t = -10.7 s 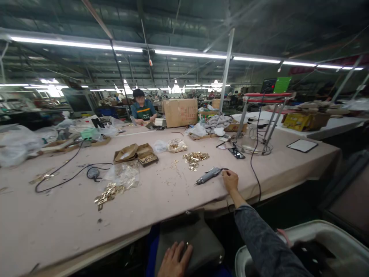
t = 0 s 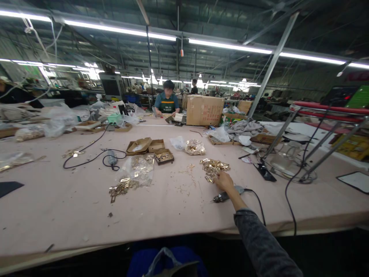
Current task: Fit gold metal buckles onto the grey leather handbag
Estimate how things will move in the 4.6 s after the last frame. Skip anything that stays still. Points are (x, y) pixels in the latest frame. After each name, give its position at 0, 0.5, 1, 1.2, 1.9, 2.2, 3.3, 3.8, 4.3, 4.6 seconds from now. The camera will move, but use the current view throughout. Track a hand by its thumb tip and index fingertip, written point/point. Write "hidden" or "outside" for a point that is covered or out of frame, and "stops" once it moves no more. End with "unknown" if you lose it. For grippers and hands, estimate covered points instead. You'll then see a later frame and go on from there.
gold slotted buckle plate: hidden hidden hidden (212, 181) (179, 271) outside hidden hidden outside outside
right hand: (216, 179)/(217, 178) (215, 183)/(213, 181) (214, 185)/(215, 185) (212, 182)/(212, 180) (180, 263)/(180, 265) outside unknown

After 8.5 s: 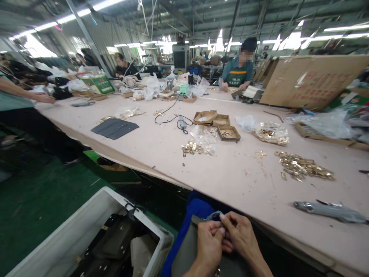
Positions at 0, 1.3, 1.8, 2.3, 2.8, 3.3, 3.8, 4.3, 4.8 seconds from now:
grey leather handbag: (199, 252) hidden hidden (197, 241) (207, 258) (203, 264) outside outside outside
gold rectangular buckle frame: hidden hidden hidden hidden hidden (208, 187) (237, 216) (230, 231) (228, 231)
bunch of gold buckle frames: (192, 148) (192, 148) (187, 149) (189, 163) (199, 166) stops
right hand: (222, 215)/(227, 229) (203, 158)/(204, 159) (184, 148)/(187, 145) (193, 174)/(196, 168) (220, 180)/(219, 178) (210, 189)/(212, 191) (238, 215)/(236, 210) (233, 224)/(232, 223) (231, 223)/(231, 223)

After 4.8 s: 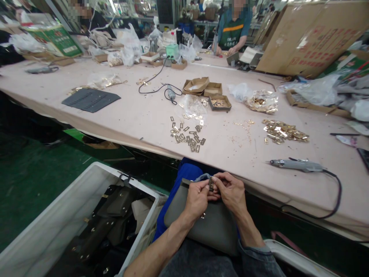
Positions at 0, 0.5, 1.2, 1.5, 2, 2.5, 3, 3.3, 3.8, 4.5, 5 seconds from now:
grey leather handbag: (208, 221) (207, 221) (207, 221) (206, 221) (206, 220) (206, 220) (205, 221) (206, 221) (208, 223) (213, 213) (215, 214)
left hand: (213, 184)/(219, 183) (214, 185)/(219, 186) (214, 188)/(217, 196) (212, 185)/(213, 186) (215, 188)/(215, 182) (215, 189)/(214, 182) (215, 189)/(214, 182) (214, 187)/(216, 183) (216, 186)/(216, 189) stops
right hand: (213, 178)/(214, 178) (212, 177)/(213, 178) (215, 188)/(210, 185) (213, 185)/(210, 184) (217, 184)/(210, 180) (216, 183)/(209, 181) (213, 182)/(208, 181) (213, 184)/(209, 182) (213, 187)/(208, 184) (251, 160)/(246, 157) unknown

